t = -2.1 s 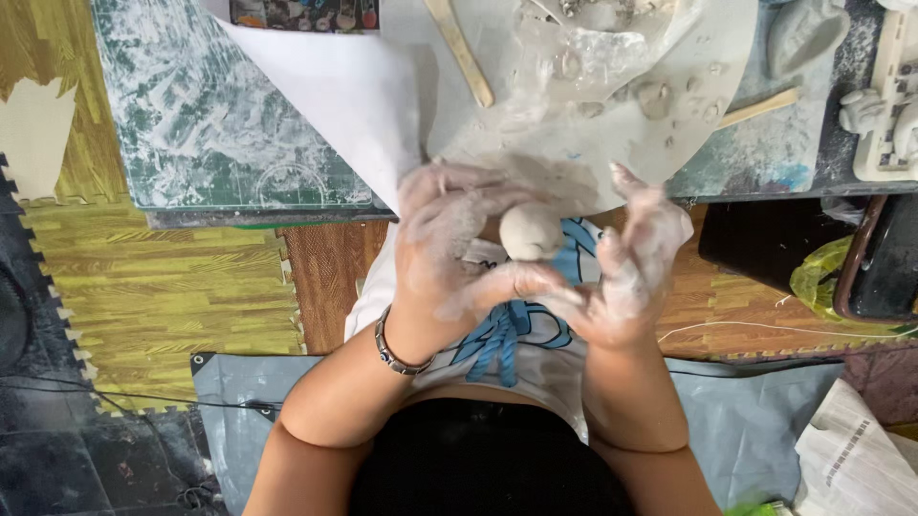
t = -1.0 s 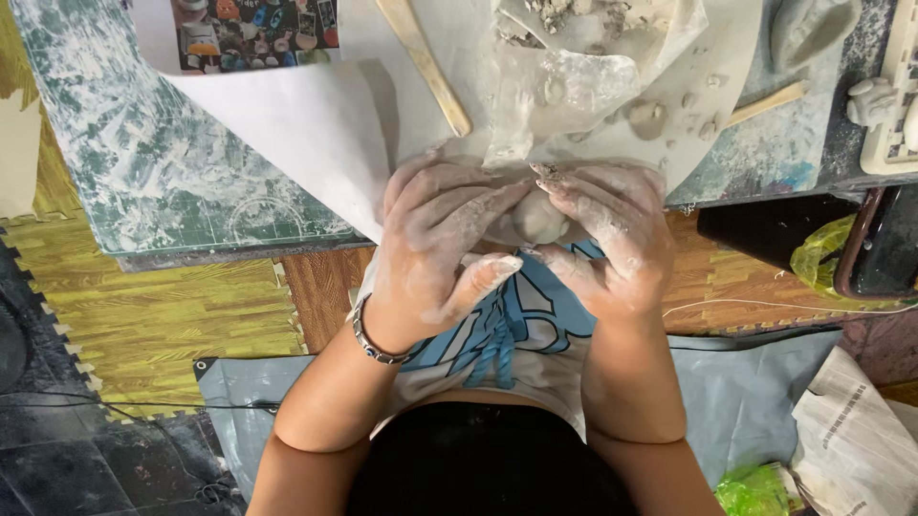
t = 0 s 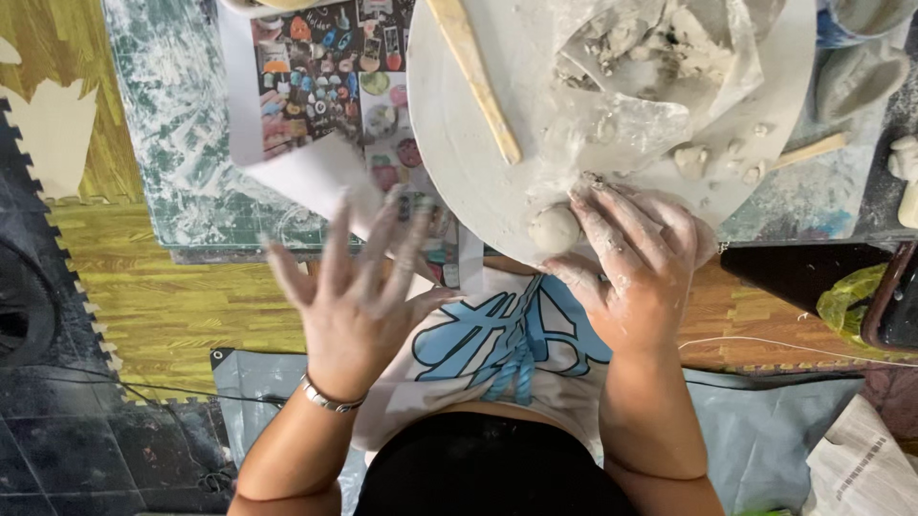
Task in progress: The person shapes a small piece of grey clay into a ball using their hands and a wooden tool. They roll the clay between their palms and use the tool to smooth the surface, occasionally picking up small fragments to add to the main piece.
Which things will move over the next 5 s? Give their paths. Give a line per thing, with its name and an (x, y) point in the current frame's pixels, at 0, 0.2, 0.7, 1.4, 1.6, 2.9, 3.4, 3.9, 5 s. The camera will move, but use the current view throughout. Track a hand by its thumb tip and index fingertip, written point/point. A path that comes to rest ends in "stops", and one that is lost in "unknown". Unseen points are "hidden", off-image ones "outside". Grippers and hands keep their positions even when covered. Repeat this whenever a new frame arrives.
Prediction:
grey clay ball: (554, 226) (555, 225) (555, 224) (554, 237) (557, 235) (558, 231) (561, 230) (556, 230) (532, 217)
printed photo collage sheet: (341, 129) (339, 151) (321, 157) stops
left hand: (463, 292)/(426, 205) (401, 285)/(354, 268) (432, 290)/(402, 276) (449, 298)/(440, 286) (470, 306)/(441, 260) (555, 264)/(551, 193) (566, 259)/(555, 193) (561, 257)/(551, 190) (523, 238)/(529, 182)
right hand: (536, 257)/(578, 191) (549, 246)/(580, 192) (549, 246)/(580, 197) (549, 251)/(574, 201) (547, 254)/(576, 202) (547, 263)/(583, 203) (563, 259)/(587, 206) (560, 263)/(583, 211) (677, 244)/(684, 219)

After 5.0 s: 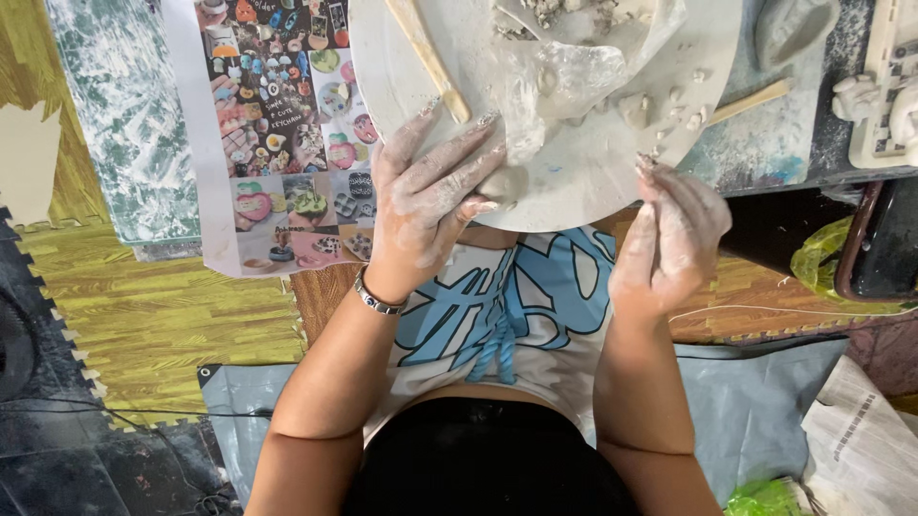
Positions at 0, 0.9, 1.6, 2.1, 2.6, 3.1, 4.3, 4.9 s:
left hand: (494, 202)/(496, 147) (359, 203)/(383, 202) (537, 221)/(548, 202) (591, 212)/(582, 190) (643, 208)/(643, 162) (594, 163)/(592, 138) (543, 260)/(554, 259) (549, 288)/(548, 282)
right hand: (640, 196)/(645, 171) (586, 149)/(604, 139) (540, 240)/(579, 206) (615, 202)/(596, 207) (682, 186)/(647, 176) (728, 146)/(717, 140) (527, 265)/(542, 223) (535, 296)/(551, 265)

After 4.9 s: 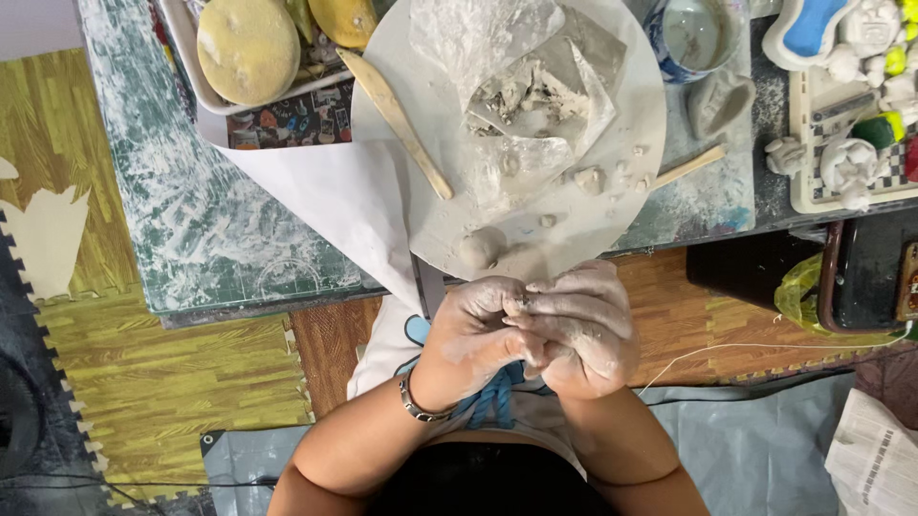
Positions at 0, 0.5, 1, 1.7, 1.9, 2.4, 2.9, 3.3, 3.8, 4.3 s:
left hand: (525, 338)/(528, 331) (456, 287)/(499, 291) (324, 303)/(370, 296) (348, 300)/(380, 304) (349, 302)/(381, 303) (301, 281)/(343, 284) (328, 229)/(382, 156) (324, 275)/(354, 164) (567, 337)/(584, 274) (468, 301)/(499, 302)
right hand: (513, 346)/(526, 317) (625, 189)/(624, 186) outside outside outside outside (453, 303)/(448, 291) (432, 372)/(404, 298) (761, 249)/(751, 116) (592, 310)/(656, 201)

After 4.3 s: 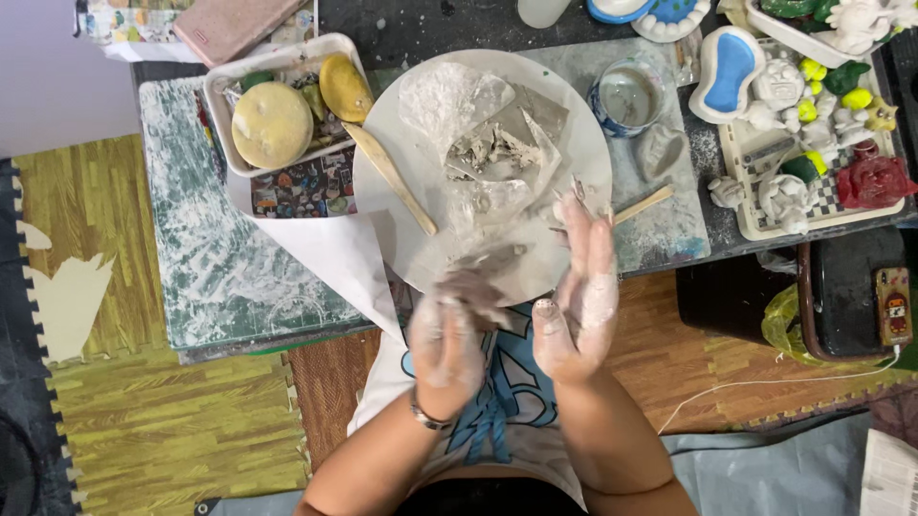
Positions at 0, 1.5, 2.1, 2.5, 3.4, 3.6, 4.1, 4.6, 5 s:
small grey clay piece: hidden hidden hidden (486, 339) hidden hidden hidden (491, 297) (478, 312)
left hand: (455, 303)/(483, 306) (496, 324)/(502, 320) (484, 349)/(494, 344) (466, 335)/(491, 322) (492, 328)/(504, 317) (501, 324)/(511, 313) (470, 302)/(480, 303) (471, 313)/(471, 307) (493, 333)/(494, 322)
right hand: (553, 296)/(598, 208) (496, 365)/(496, 306) (479, 365)/(472, 326) (475, 360)/(477, 318) (485, 324)/(496, 303) (484, 313)/(490, 295) (484, 348)/(489, 294) (500, 344)/(509, 282) (487, 348)/(493, 311)

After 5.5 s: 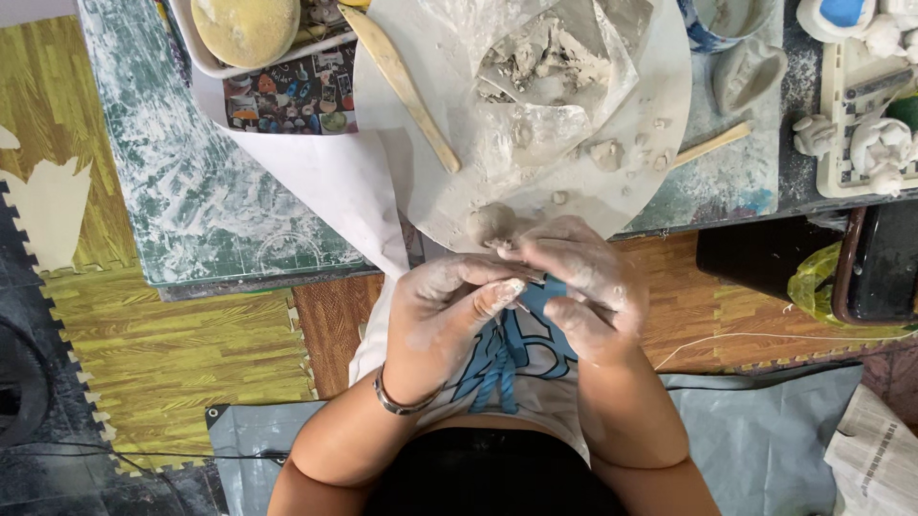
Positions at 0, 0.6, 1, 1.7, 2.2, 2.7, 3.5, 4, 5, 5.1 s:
small grey clay piece: hidden hidden hidden hidden hidden hidden hidden (581, 180) (498, 236) (504, 239)
left hand: (509, 290)/(515, 283) (508, 289)/(506, 278) (510, 273)/(506, 263) (481, 256)/(480, 251) (460, 247)/(477, 248) (439, 257)/(456, 288) (452, 276)/(461, 270) (484, 286)/(471, 272) (430, 273)/(478, 196) (427, 283)/(479, 194)
right hand: (534, 306)/(534, 257) (514, 285)/(509, 251) (515, 263)/(513, 238) (592, 179)/(587, 157) (587, 176)/(601, 166) (579, 183)/(587, 165) (571, 184)/(586, 172) (584, 190)/(596, 182) (512, 257)/(513, 240) (526, 261)/(535, 243)

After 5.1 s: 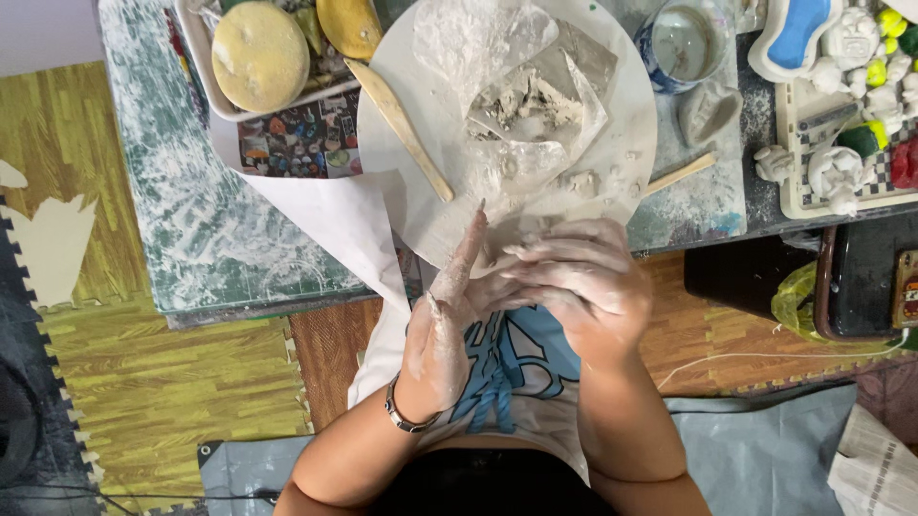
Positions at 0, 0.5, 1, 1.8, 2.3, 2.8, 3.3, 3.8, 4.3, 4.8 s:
small grey clay piece: (499, 266) (527, 280) (485, 312) hidden hidden hidden hidden (508, 281) (491, 274) (476, 269)
left hand: (430, 307)/(475, 225) (409, 298)/(469, 222) (394, 267)/(483, 204) (338, 271)/(404, 171) (320, 265)/(402, 167) (321, 274)/(399, 170) (386, 284)/(485, 189) (397, 279)/(458, 222) (497, 313)/(509, 294) (482, 289)/(491, 283)
right hand: (520, 286)/(528, 269) (541, 294)/(561, 278) (487, 336)/(496, 313) (462, 374)/(447, 311) (476, 351)/(465, 289) (457, 339)/(450, 293) (495, 297)/(505, 284) (537, 276)/(537, 282) (508, 302)/(512, 274) (485, 303)/(496, 275)

